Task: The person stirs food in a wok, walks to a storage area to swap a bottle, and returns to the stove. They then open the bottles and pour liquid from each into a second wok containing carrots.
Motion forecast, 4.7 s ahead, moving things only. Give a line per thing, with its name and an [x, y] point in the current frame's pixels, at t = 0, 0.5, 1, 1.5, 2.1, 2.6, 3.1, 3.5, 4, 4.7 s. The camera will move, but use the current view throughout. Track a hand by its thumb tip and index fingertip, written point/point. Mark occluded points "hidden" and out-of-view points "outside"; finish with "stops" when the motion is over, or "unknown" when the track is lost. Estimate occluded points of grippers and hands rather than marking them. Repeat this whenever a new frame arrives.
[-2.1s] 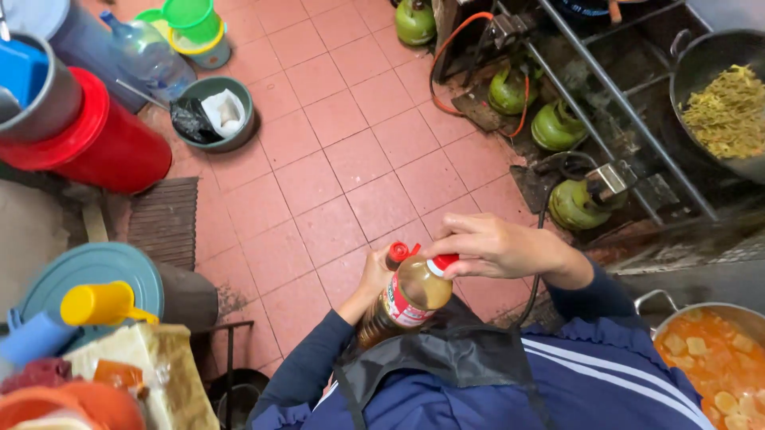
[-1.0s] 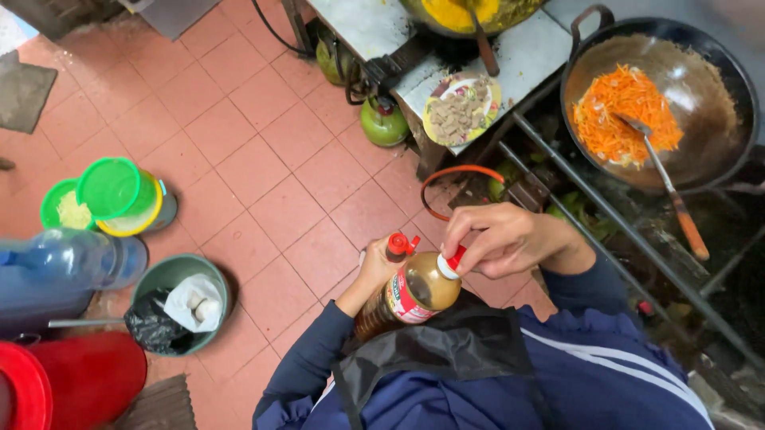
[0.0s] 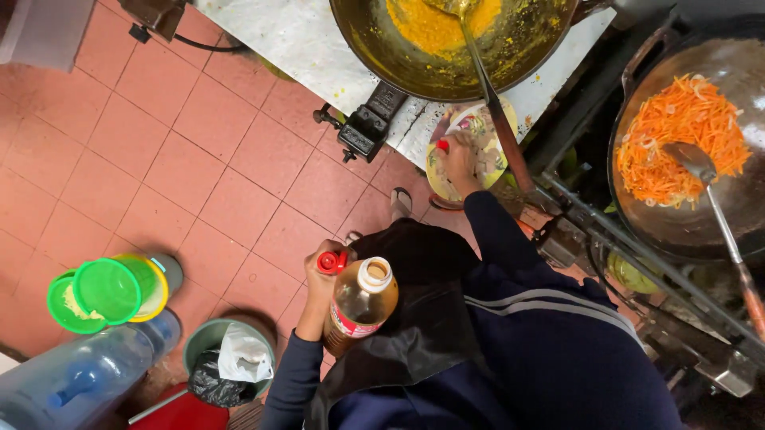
clear plastic bottle of amber liquid: [359, 307] [321, 270] [308, 233] [515, 271] outside outside outside outside outside [747, 217]
dark sauce bottle with red flip top: [335, 265] [302, 228] [292, 185] [404, 218] [434, 245] [427, 244] [419, 242] [432, 244] stops
small red bottle cap: [442, 146] [418, 136] stops
left hand: [355, 255]/[344, 255] [323, 224]/[313, 223] [331, 194]/[317, 183] [417, 195]/[412, 193] [436, 223]/[431, 225] [425, 223]/[419, 228] [418, 222]/[412, 229] [435, 225]/[428, 228] [439, 228]/[431, 232] [432, 230]/[425, 235]
right hand: [437, 150]/[441, 141] [387, 149]/[390, 145] [302, 297]/[314, 223] [488, 305]/[511, 253] outside outside outside outside outside [718, 208]/[727, 193]

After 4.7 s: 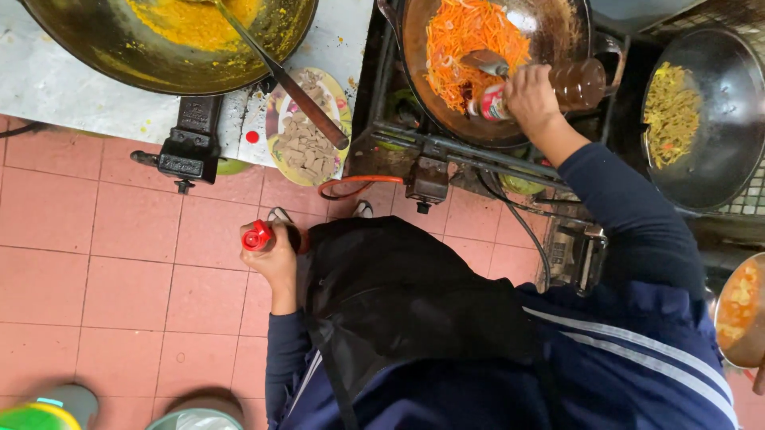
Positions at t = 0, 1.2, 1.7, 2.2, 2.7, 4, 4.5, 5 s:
clear plastic bottle of amber liquid: [540, 92] [588, 46] [606, 29] [607, 21] [530, 57] [527, 92] [538, 88] [539, 76]
dark sauce bottle with red flip top: [285, 239] [293, 231] [340, 212] [343, 214] [338, 218] [323, 208] stops
left hand: [276, 220]/[273, 228] [291, 210]/[282, 216] [341, 194]/[334, 194] [343, 196]/[337, 197] [338, 199]/[330, 203] [326, 188]/[317, 193] [323, 193]/[314, 200] [314, 192]/[305, 196]
right hand: [518, 95]/[519, 79] [564, 53]/[571, 37] [598, 34]/[606, 18] [584, 39]/outside [498, 61]/[509, 31] [526, 81]/[531, 66] [518, 86]/[523, 74] [512, 82]/[521, 64]

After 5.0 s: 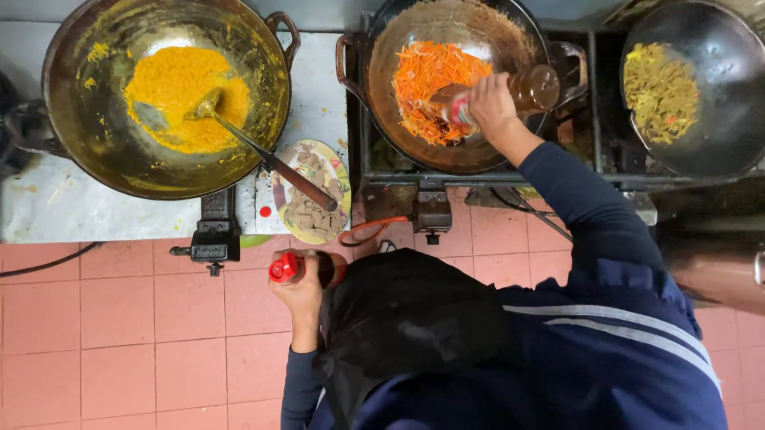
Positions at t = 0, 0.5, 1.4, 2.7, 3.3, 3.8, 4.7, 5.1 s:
clear plastic bottle of amber liquid: [502, 99] [500, 112] [519, 116] [484, 120] [146, 375] [187, 383] stops
dark sauce bottle with red flip top: [317, 269] [315, 274] [317, 272] [253, 300] [127, 316] [160, 333] [145, 331] [143, 335]
small red bottle cap: [265, 211] [265, 211] [265, 211] [265, 211] [265, 211] [265, 211] [70, 347] [14, 418]
left hand: [311, 255]/[303, 260] [310, 255]/[302, 260] [309, 256]/[301, 262] [239, 284]/[235, 290] [135, 296]/[125, 303] [171, 317]/[163, 322] [151, 320]/[143, 329] [153, 324]/[147, 331]
right hand: [478, 111]/[482, 93] [476, 108]/[478, 88] [496, 123]/[496, 109] [463, 157]/[472, 114] [161, 393]/[124, 359] [231, 282]/[227, 278] [94, 336]/[53, 334] [63, 400]/outside

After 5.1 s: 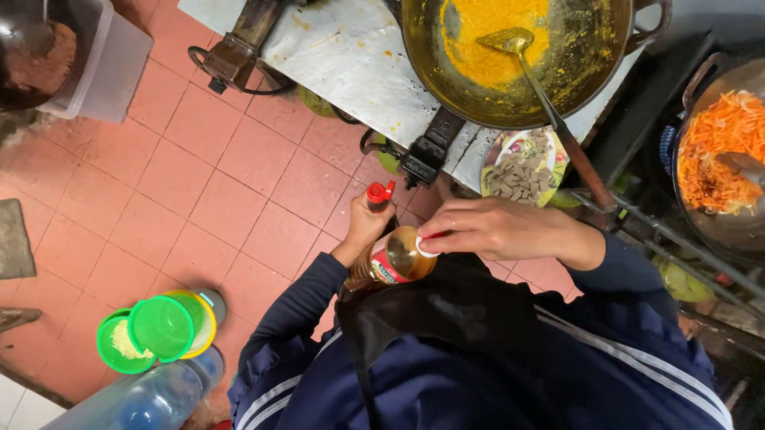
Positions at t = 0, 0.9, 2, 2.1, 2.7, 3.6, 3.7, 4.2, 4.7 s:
clear plastic bottle of amber liquid: [388, 260] [367, 122] [363, 73] stops
dark sauce bottle with red flip top: [382, 208] [293, 180] [421, 179] [460, 185] outside outside outside outside outside
small red bottle cap: [430, 241] hidden [358, 50] stops
left hand: [393, 203]/[388, 207] [294, 164]/[288, 170] [428, 155]/[419, 153] [474, 155]/[464, 145] outside outside outside outside outside/[762, 211]
right hand: [450, 247]/[422, 247] [372, 119]/[385, 108] [430, 220]/[431, 158] [471, 234]/[480, 176] [748, 338]/[763, 315] outside outside outside outside

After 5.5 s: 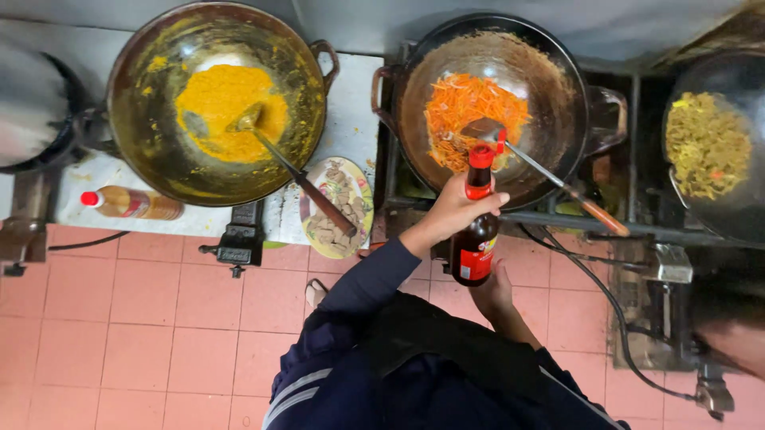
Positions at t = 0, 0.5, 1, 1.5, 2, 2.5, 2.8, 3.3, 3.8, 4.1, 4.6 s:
clear plastic bottle of amber liquid: [135, 204] [135, 204] [135, 204] [135, 204] [135, 204] [135, 204] [135, 204] [132, 223] [274, 392] [249, 404] [433, 413]
dark sauce bottle with red flip top: [476, 233] [244, 339] [129, 411] [36, 354] outside outside outside [20, 326] [224, 335] [247, 331] [322, 347]
small red bottle cap: [88, 198] [88, 198] [88, 198] [88, 198] [88, 198] [88, 198] [88, 198] [112, 237] outside outside outside
left hand: [502, 198]/[490, 191] [273, 292]/[266, 284] [131, 369]/[132, 361] [26, 330]/[15, 331] outside outside outside [37, 305]/[25, 307] [251, 319]/[241, 315] [268, 323]/[260, 316] [346, 337]/[341, 331]
right hand: [503, 259]/[472, 239] [217, 279]/[198, 252] [54, 372]/[38, 365] [76, 255]/[60, 235] outside outside [56, 233]/[80, 207] [108, 240]/[115, 226] [274, 425]/[294, 412] outside/[261, 414] outside

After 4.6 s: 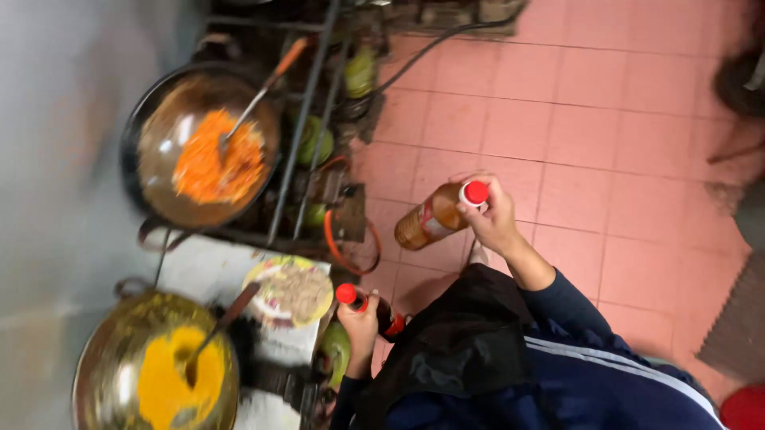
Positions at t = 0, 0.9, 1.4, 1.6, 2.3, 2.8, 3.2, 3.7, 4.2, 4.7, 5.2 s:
clear plastic bottle of amber liquid: [435, 217] outside outside outside outside outside outside outside outside outside outside
dark sauce bottle with red flip top: [379, 317] outside outside outside outside outside outside outside outside outside outside
small red bottle cap: [476, 191] outside outside outside outside outside outside outside outside outside outside
left hand: [374, 293]/[367, 296] outside outside outside outside outside outside outside outside outside outside
right hand: [456, 207]/[461, 188] outside outside outside outside outside outside outside outside outside outside

